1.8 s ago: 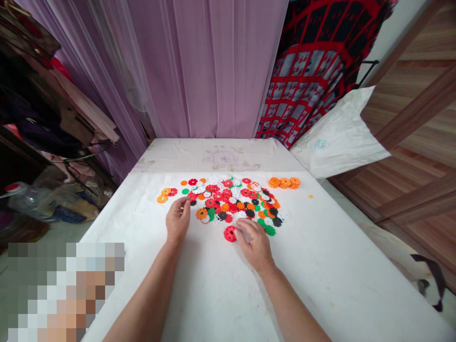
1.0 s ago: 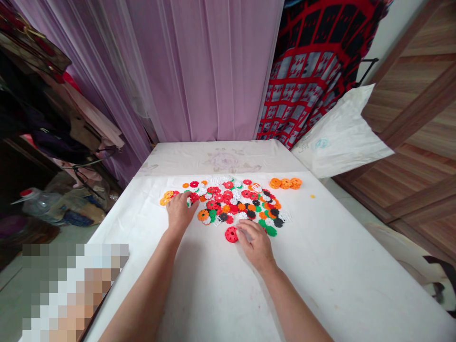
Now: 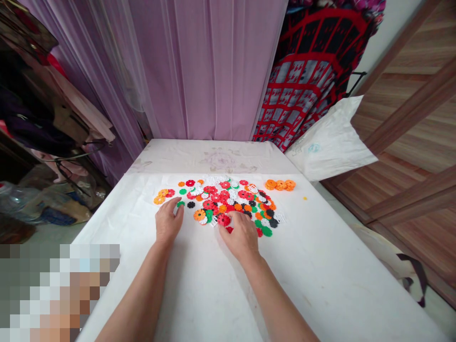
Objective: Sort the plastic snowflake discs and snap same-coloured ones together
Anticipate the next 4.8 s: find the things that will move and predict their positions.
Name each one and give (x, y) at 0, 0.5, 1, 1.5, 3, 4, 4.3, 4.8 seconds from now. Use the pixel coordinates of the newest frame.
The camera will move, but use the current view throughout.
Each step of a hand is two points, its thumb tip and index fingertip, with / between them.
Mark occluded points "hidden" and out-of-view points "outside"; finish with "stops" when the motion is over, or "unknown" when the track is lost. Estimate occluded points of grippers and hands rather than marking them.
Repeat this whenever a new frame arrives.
red snowflake disc: (223, 219) (223, 219) (234, 230) (230, 233) (230, 233) (252, 221) (253, 221) (242, 225)
left hand: (180, 205)/(180, 199) (181, 207)/(183, 201) (183, 207)/(185, 202) (183, 208)/(186, 203) (184, 207)/(187, 203) (184, 207)/(187, 203) (184, 207)/(186, 203) (235, 227)/(233, 216)
right hand: (224, 223)/(226, 216) (222, 220)/(222, 213) (234, 236)/(236, 219) (233, 239)/(231, 220) (230, 238)/(228, 223) (257, 219)/(249, 217) (258, 218)/(248, 218) (246, 226)/(241, 219)

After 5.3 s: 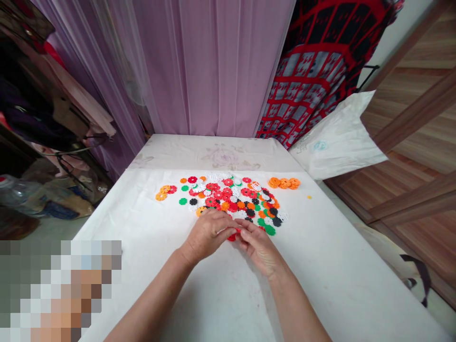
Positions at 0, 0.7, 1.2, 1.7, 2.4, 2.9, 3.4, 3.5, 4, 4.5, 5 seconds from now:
red snowflake disc: (237, 230) (181, 206) (156, 195) (162, 195) stops
red snowflake disc: hidden hidden (246, 192) (247, 191) (234, 230) stops
left hand: (237, 229)/(240, 229) (164, 200)/(163, 193) (166, 200)/(161, 194) (169, 201)/(162, 193) (170, 201)/(166, 194) stops
right hand: (239, 229)/(234, 221) (245, 210)/(243, 208) (246, 193)/(244, 192) (244, 195)/(246, 183) (237, 236)/(232, 215) (236, 239)/(230, 216) (234, 239)/(230, 216) (235, 236)/(232, 216) (237, 230)/(233, 219) (233, 237)/(232, 220) (235, 233)/(232, 224)

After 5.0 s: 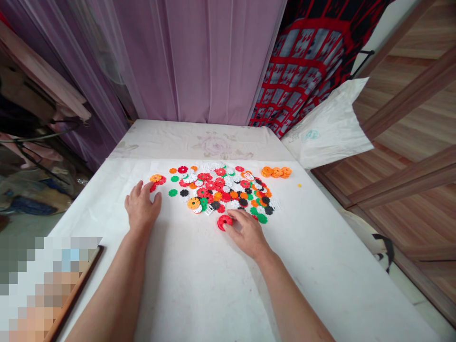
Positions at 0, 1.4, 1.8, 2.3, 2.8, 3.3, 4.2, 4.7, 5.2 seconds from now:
red snowflake disc: (225, 221) (225, 221) (226, 220) (236, 206) (231, 209) stops
red snowflake disc: hidden hidden hidden hidden hidden (245, 184) (226, 221) stops
left hand: (158, 191)/(153, 183) (223, 227)/(223, 215) (222, 228)/(223, 215) (222, 231)/(224, 213) (220, 230)/(224, 214) (189, 196)/(191, 191) stops
right hand: (228, 223)/(225, 214) (233, 218)/(225, 216) (225, 227)/(224, 216) (235, 212)/(236, 202) (241, 207)/(239, 202) (244, 186)/(244, 184) (232, 229)/(226, 210) (231, 229)/(225, 210) (226, 227)/(220, 225)

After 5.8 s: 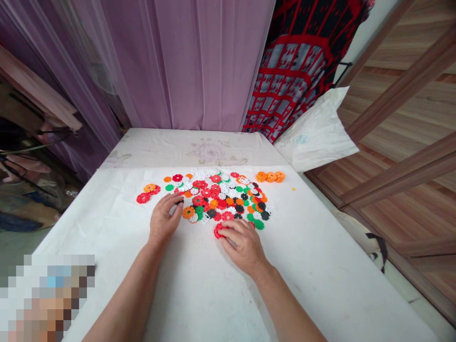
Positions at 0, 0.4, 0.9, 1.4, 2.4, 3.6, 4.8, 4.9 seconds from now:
red snowflake disc: (235, 175) (235, 175) (235, 175) (235, 175) (233, 180) (223, 230) stops
right hand: (222, 235)/(217, 234) (242, 204)/(238, 198) (239, 201)/(234, 197) (248, 194)/(241, 190) (236, 183)/(229, 182) (229, 236)/(223, 213) (227, 237)/(221, 216) (227, 229)/(221, 213)

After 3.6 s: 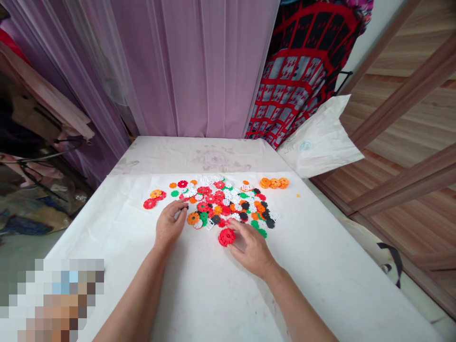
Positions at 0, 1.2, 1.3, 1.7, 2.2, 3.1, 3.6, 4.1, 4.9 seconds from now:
dark red snowflake disc: (182, 183) (182, 183) (182, 183) (182, 183) (182, 183) (214, 193) (232, 198) (226, 202) (232, 198)
left hand: (185, 208)/(187, 206) (185, 209)/(188, 206) (185, 209)/(188, 206) (183, 209)/(187, 206) (177, 208)/(182, 202) (166, 205)/(166, 196) (183, 207)/(186, 202) (182, 207)/(187, 202) (184, 208)/(190, 205)
right hand: (234, 243)/(227, 220) (232, 244)/(225, 222) (232, 236)/(226, 219) (208, 201)/(203, 191) (217, 199)/(211, 196) (210, 199)/(205, 199) (241, 206)/(234, 205) (227, 197)/(219, 194) (240, 196)/(236, 194)

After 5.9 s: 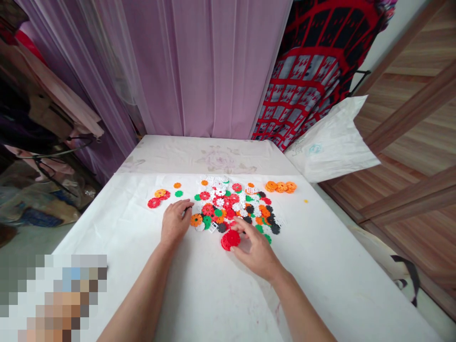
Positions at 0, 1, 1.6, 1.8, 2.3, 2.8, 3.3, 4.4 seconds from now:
red snowflake disc: (208, 210) (208, 210) (208, 210) (208, 210) (211, 210) (218, 206) (233, 215) (229, 241)
right hand: (237, 246)/(231, 218) (232, 246)/(227, 223) (231, 238)/(225, 222) (220, 216)/(213, 217) (213, 213)/(204, 212) (219, 211)/(213, 204) (235, 220)/(233, 201) (236, 246)/(228, 224)

